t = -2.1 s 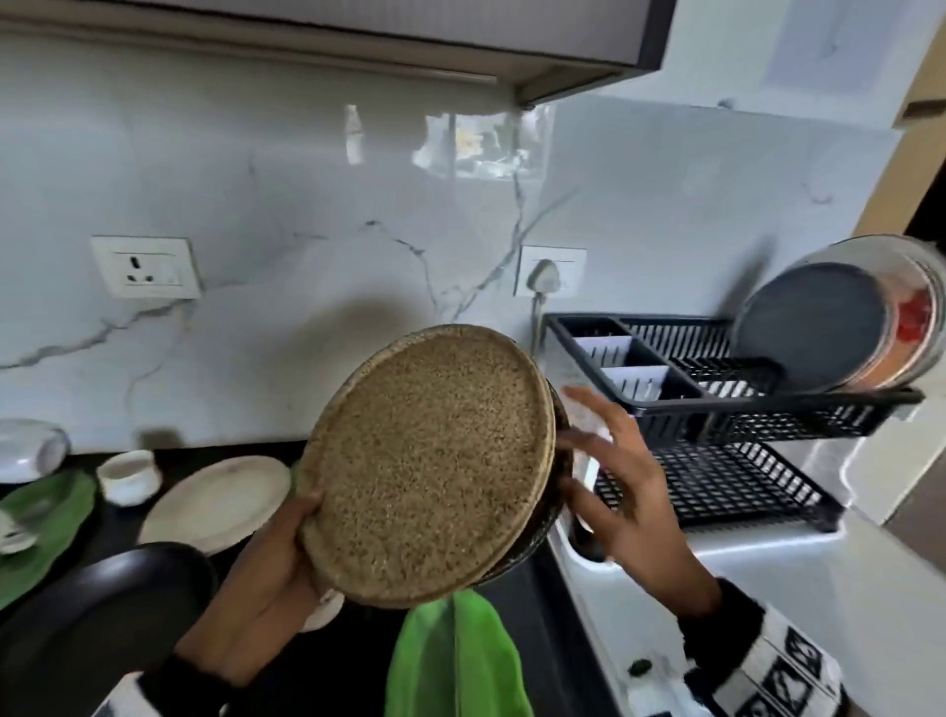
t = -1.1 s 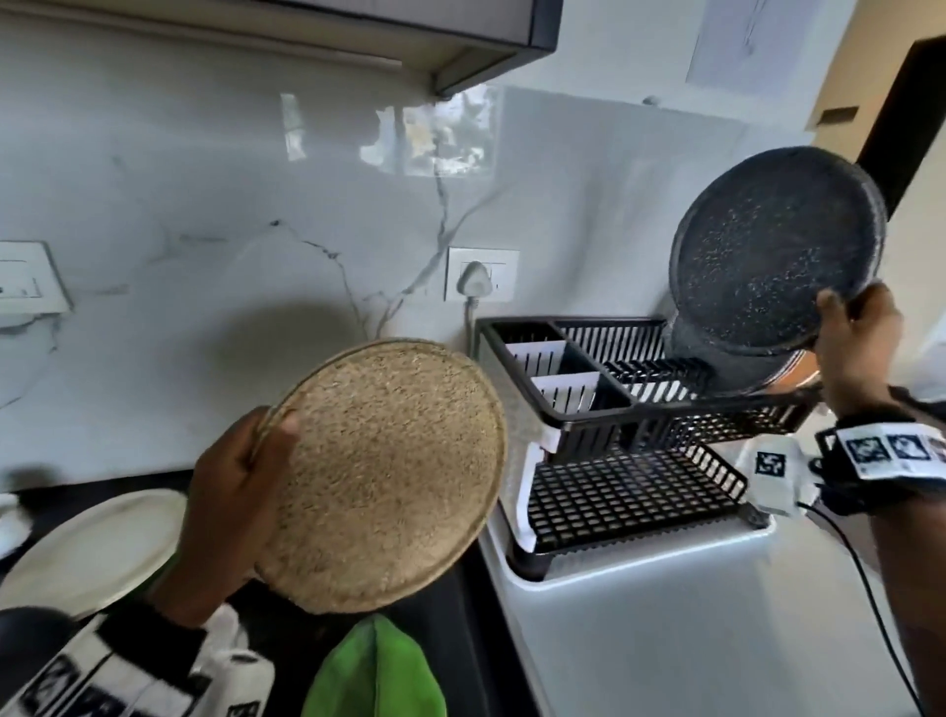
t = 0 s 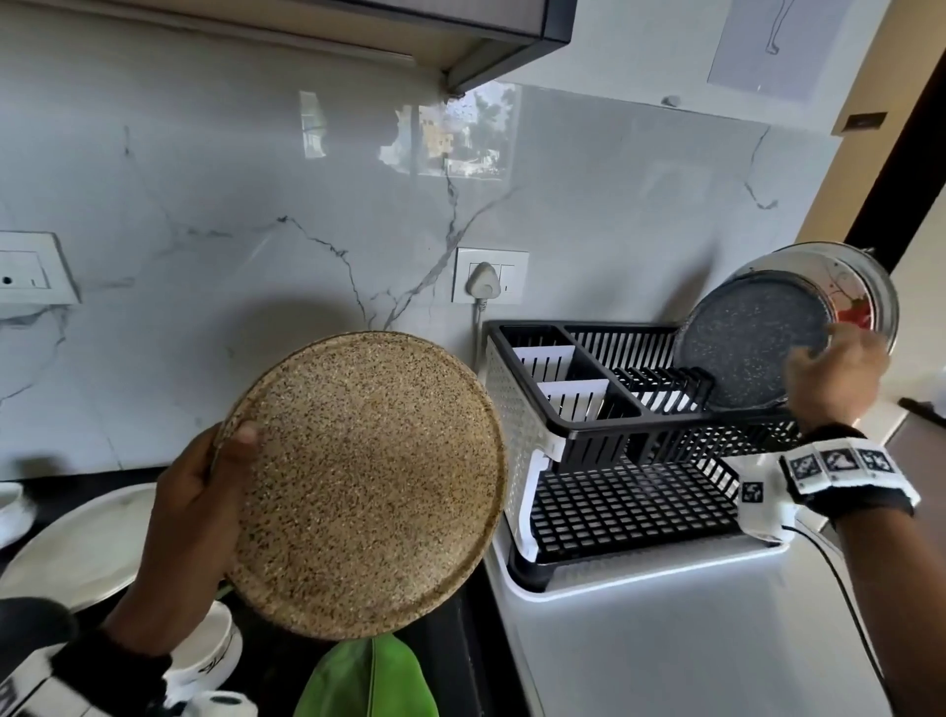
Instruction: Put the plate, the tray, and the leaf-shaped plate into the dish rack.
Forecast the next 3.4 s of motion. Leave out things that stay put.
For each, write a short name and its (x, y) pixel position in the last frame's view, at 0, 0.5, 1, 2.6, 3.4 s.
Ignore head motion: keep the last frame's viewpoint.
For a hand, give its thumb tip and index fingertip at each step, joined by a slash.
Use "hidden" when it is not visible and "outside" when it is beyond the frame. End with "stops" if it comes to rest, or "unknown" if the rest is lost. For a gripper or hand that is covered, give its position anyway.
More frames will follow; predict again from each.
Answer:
tan speckled plate: (365, 483) (451, 462) (757, 303) hidden hidden
cream plate: (80, 547) (80, 547) (80, 547) (80, 547) (26, 563)
left hand: (247, 422)/(281, 435) (336, 409)/(349, 409) (309, 471)/(328, 464) outside unknown
right hand: (816, 351)/(831, 337) (548, 449)/(532, 422) (798, 309)/(812, 303) (486, 421)/(481, 425) (93, 562)/(86, 578)

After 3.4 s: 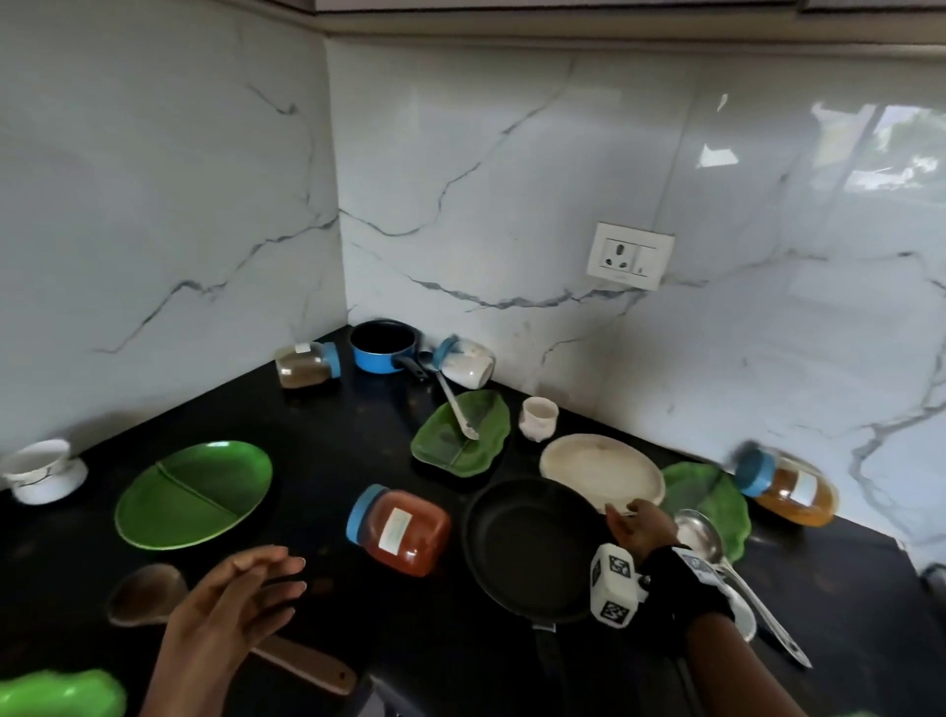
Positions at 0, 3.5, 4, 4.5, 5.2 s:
cream plate: (602, 473) hidden outside hidden hidden
round green plate: (194, 494) hidden hidden outside outside

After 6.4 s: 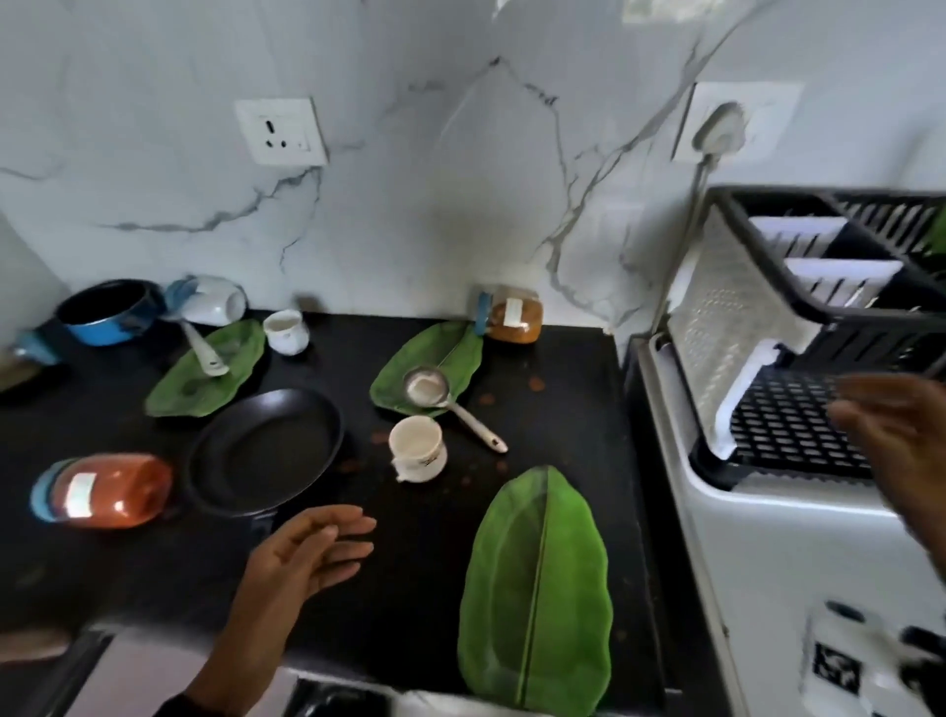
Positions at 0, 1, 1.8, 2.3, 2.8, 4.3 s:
large green leaf-shaped tray: (535, 591) (535, 591) (535, 591) (535, 591) (535, 591) (289, 634)
left hand: (331, 530)/(359, 521) outside outside outside (78, 714)/(119, 667) outside
right hand: (867, 412)/(846, 397) outside outside outside outside outside

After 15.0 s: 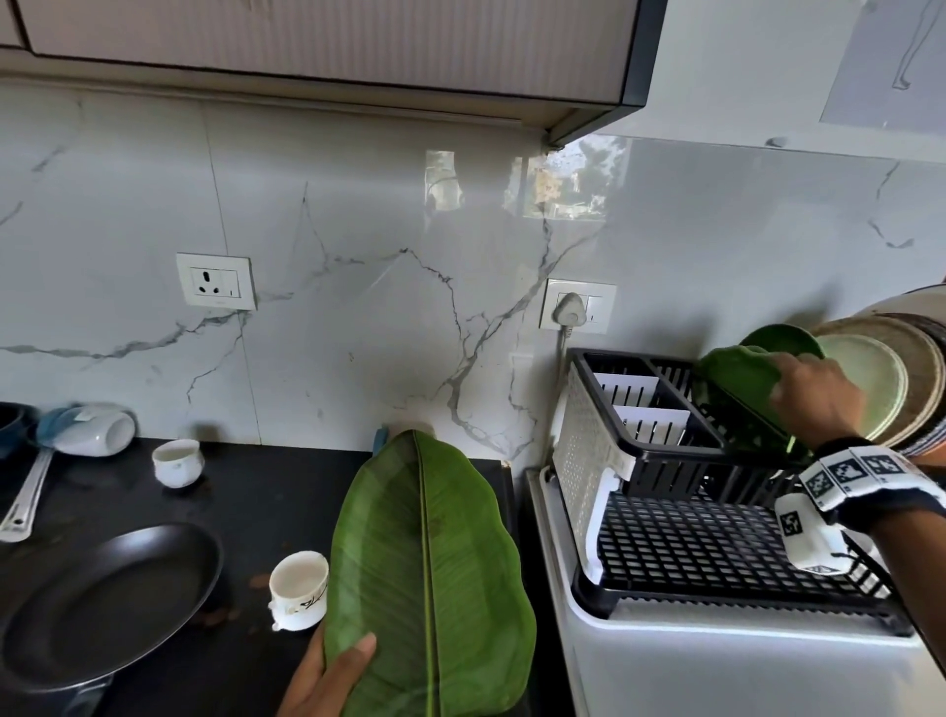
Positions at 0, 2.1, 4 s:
large green leaf-shaped tray: (430, 581) (450, 549) (696, 385)
green leaf-shaped plate: (746, 384) (723, 417) hidden
left hand: (408, 640)/(355, 617) (409, 607)/(431, 608) (379, 661)/(399, 647)

